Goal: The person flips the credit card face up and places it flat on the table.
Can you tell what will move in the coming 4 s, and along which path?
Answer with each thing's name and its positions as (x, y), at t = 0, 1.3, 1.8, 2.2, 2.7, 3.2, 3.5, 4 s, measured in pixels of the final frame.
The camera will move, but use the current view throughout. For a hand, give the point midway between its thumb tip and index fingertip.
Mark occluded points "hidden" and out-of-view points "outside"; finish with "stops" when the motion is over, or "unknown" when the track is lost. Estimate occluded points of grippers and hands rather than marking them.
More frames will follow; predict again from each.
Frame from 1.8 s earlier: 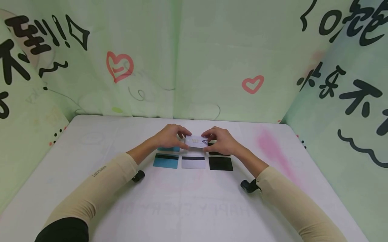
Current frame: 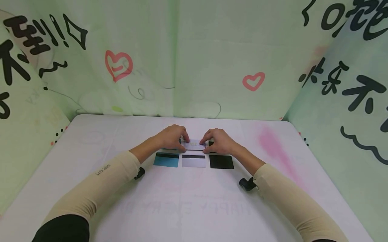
left hand: (193, 146) (202, 143) (210, 143) (215, 143) (218, 144) stops
right hand: (206, 147) (215, 142) (222, 142) (227, 142) (232, 145) stops

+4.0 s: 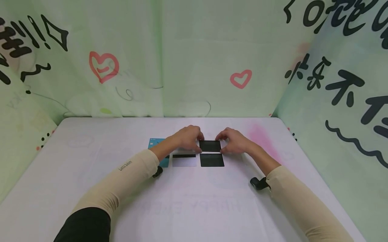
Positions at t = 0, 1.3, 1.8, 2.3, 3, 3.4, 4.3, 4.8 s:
black credit card: (210, 146) (210, 146) (210, 146) (210, 146) (211, 146) (210, 143) (214, 141) (219, 140)
right hand: (223, 145) (223, 145) (223, 145) (223, 143) (222, 145) (222, 143) (226, 140) (230, 139)

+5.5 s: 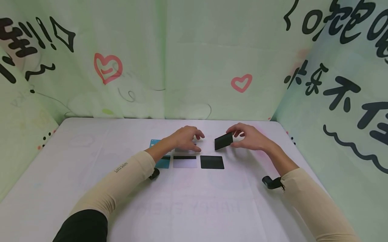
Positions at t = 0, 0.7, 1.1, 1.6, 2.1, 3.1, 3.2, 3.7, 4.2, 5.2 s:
black credit card: (224, 141) (225, 141) (224, 141) (223, 141) (222, 141) (219, 141) (219, 141) (217, 140) (217, 140) (214, 143)
right hand: (233, 138) (232, 137) (230, 137) (228, 139) (224, 141) (221, 145) stops

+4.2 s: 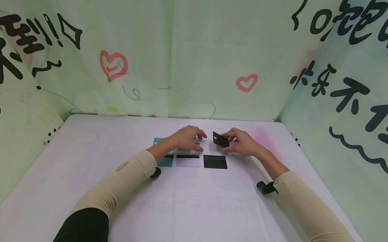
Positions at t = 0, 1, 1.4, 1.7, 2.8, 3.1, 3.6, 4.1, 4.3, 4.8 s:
black credit card: (221, 140) (218, 143) (216, 143) (215, 144) stops
left hand: (210, 143) (214, 143) (213, 143) (212, 144) (211, 146) (211, 146) (211, 146) (206, 143) (200, 143) (183, 144)
right hand: (226, 143) (226, 145) (225, 144) (226, 146) (225, 149) (225, 149) (224, 149) (222, 142) (217, 141) (201, 139)

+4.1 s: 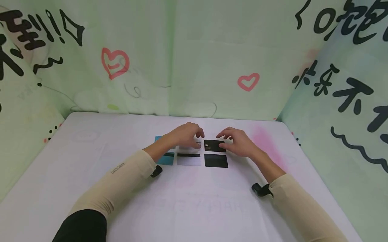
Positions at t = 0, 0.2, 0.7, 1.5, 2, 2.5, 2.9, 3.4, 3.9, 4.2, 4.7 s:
left hand: (207, 142) (202, 142) (185, 143) (171, 145) (169, 149) (166, 151) (166, 153) (165, 155) (163, 157) (164, 157) (164, 153)
right hand: (223, 141) (218, 140) (202, 138) (187, 134) (184, 140) (179, 150) (177, 152) stops

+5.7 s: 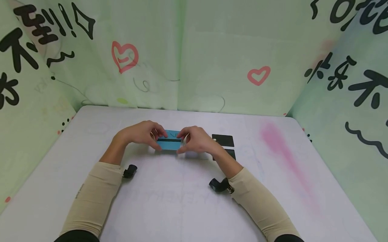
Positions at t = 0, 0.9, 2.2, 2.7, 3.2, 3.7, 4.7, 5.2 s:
blue credit card: (169, 144) (172, 140) (181, 139) (180, 140) (180, 142) (180, 144) (174, 143) (172, 143)

